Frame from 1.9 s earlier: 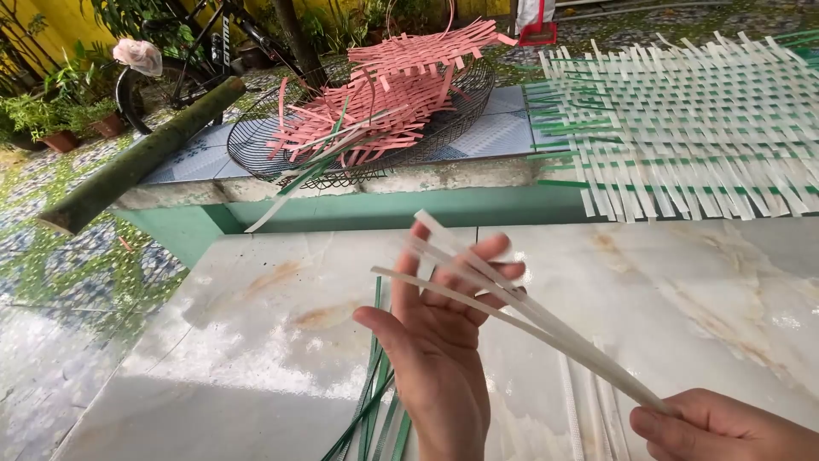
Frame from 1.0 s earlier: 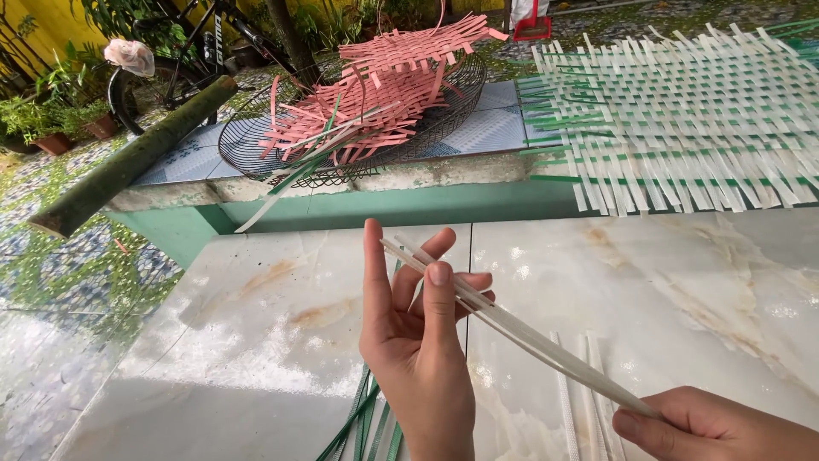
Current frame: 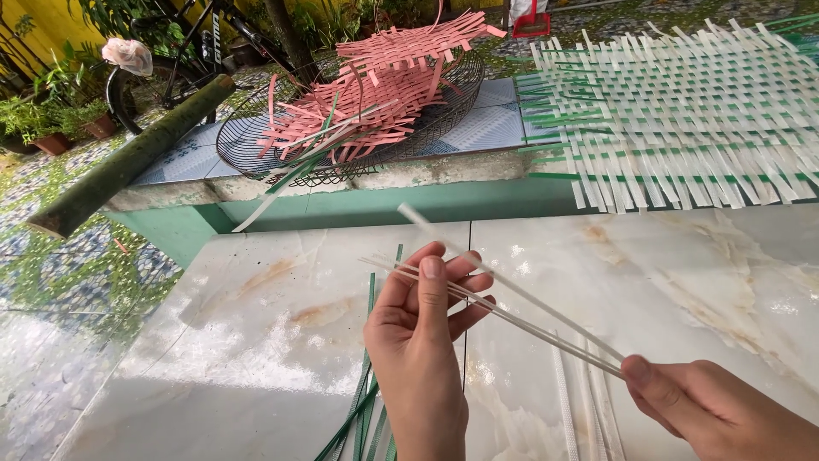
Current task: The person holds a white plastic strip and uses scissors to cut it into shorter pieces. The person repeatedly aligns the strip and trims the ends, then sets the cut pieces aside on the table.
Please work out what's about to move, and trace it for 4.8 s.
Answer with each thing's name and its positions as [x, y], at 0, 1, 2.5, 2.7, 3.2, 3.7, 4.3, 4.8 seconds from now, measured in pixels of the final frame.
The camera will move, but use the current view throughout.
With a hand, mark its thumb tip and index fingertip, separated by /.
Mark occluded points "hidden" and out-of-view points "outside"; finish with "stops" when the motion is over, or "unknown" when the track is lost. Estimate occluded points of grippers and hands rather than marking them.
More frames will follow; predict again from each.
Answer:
bundle of white plastic strips: [531, 325] [524, 360] [517, 346] [517, 347] [521, 337] [518, 335] [506, 324] [539, 240]
left hand: [431, 261]/[452, 259] [374, 288]/[441, 313] [405, 266]/[365, 235] [406, 268]/[373, 237] [416, 265]/[398, 240] [407, 263]/[447, 262] [375, 271]/[389, 239] [607, 330]/[637, 317]
right hand: [621, 359]/[688, 407] [609, 376]/[661, 429] [625, 376]/[675, 422] [618, 376]/[684, 432] [624, 372]/[681, 419] [623, 365]/[690, 412] [602, 376]/[672, 423] [642, 364]/[691, 447]

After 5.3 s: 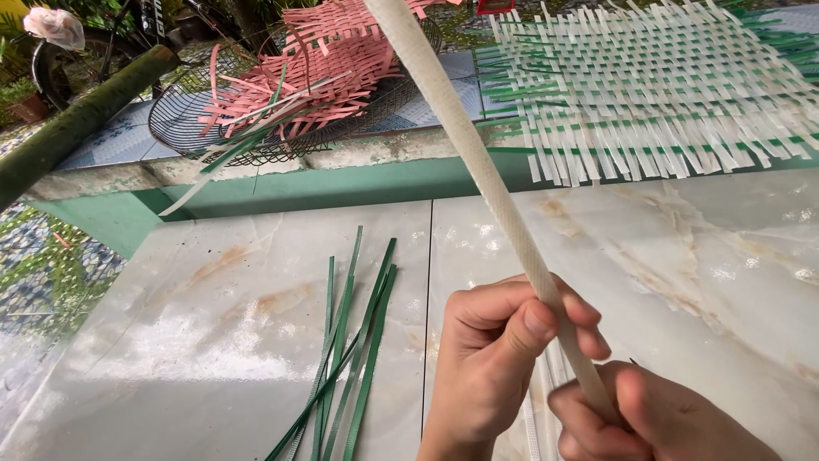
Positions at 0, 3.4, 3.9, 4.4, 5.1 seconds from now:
bundle of white plastic strips: [499, 205] outside hidden hidden outside
left hand: [549, 304]/[591, 321] outside/[799, 436] [692, 404]/[772, 417] [739, 454]/[714, 373] [712, 418]/[649, 366]

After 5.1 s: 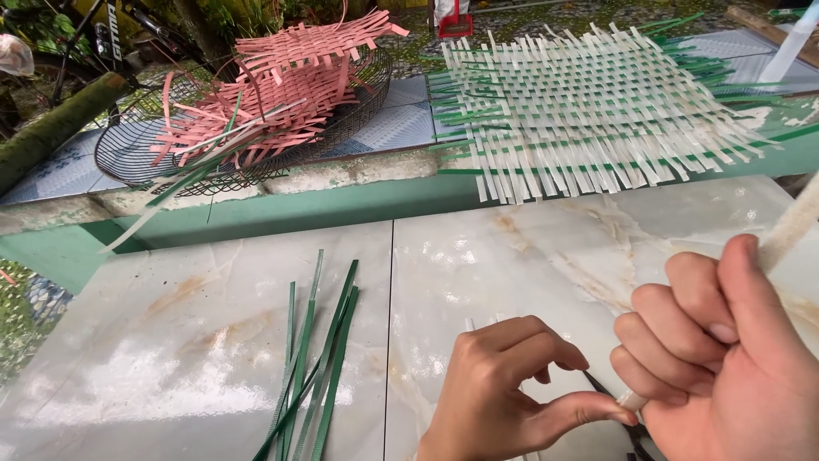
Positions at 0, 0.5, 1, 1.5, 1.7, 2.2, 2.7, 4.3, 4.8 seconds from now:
bundle of white plastic strips: [774, 250] [465, 219] [381, 274] [329, 378] [329, 393] [452, 423] [658, 389] [407, 402] [410, 385]
black scissors: [635, 433] [635, 433] [635, 433] [635, 433] [635, 433] hidden hidden [644, 430] [651, 413]
left hand: [627, 422]/[577, 376] [520, 329]/[511, 333] [367, 279]/[410, 296] [166, 323]/[216, 320] [161, 331]/[222, 347] [494, 425]/[481, 408] [636, 395]/outside [607, 369]/[579, 393] [574, 334]/[563, 364]
right hand: [735, 232]/[725, 340] [521, 341]/[559, 387] [489, 394]/[501, 422] unknown

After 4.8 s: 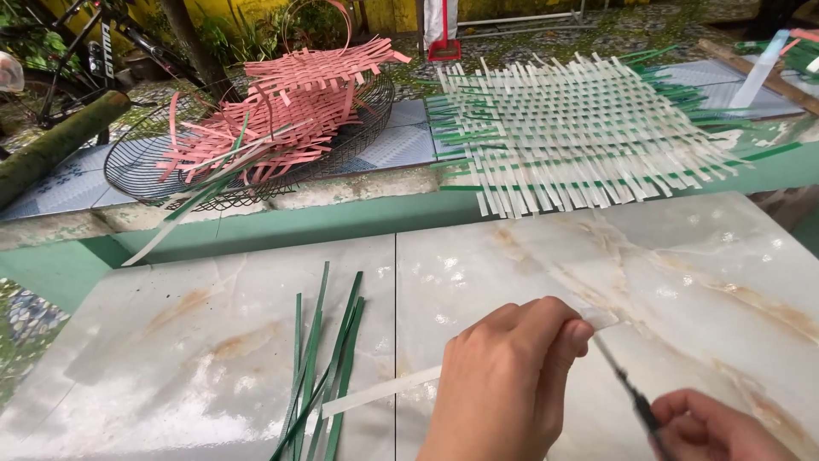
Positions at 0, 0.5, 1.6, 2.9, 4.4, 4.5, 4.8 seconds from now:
bundle of white plastic strips: [429, 376] [444, 367] [452, 370] [449, 399] [636, 366] [678, 403] [649, 405]
black scissors: [643, 409] [650, 384] [652, 386] [645, 401] stops
white plastic strip: [498, 354] [498, 354] [498, 354] [498, 354] [498, 354] [498, 354] [529, 423]
left hand: [576, 325]/[566, 354] [585, 322]/[566, 347] [596, 336]/[577, 363] [642, 372]/[623, 407] [557, 358]/[568, 389] [506, 324]/[512, 345] [519, 364]/[500, 362]

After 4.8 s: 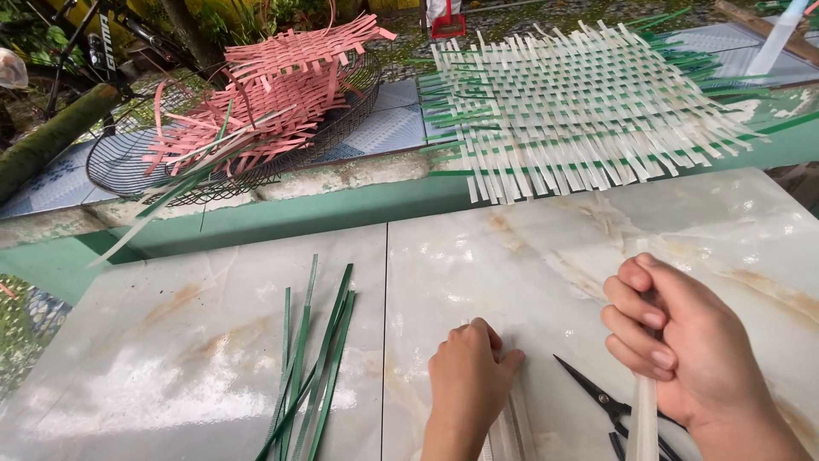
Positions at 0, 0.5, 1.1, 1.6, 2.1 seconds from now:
bundle of white plastic strips: [645, 403] [646, 401] [609, 378] [611, 386] [618, 288]
white plastic strip: [516, 423] [488, 394] [600, 374] hidden hidden
left hand: [514, 356]/[494, 354] [484, 302]/[483, 314] [605, 339]/[590, 336] [590, 334]/[603, 325] [610, 309]/[610, 349]
right hand: [638, 258]/[643, 292] [639, 257]/[644, 297] [640, 296]/[584, 309] [614, 304]/[571, 317] [645, 287]/[593, 307]

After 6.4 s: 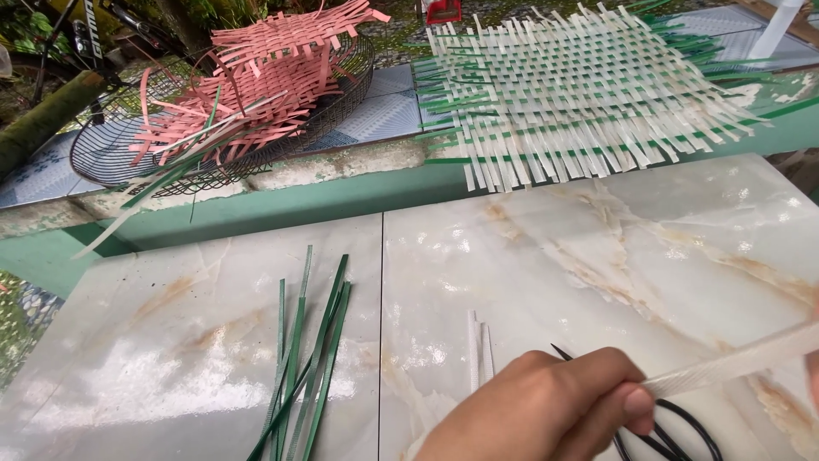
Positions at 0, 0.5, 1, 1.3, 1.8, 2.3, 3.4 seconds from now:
bundle of white plastic strips: [729, 365] [733, 383] [720, 383] [700, 370] [810, 221] [758, 196] [774, 198]
left hand: [642, 394]/[635, 419] [618, 377]/[641, 415] [669, 396]/[691, 427] [665, 391]/[687, 356] [668, 412]/[708, 382] [677, 419]/[705, 408] [675, 405]/[716, 405]

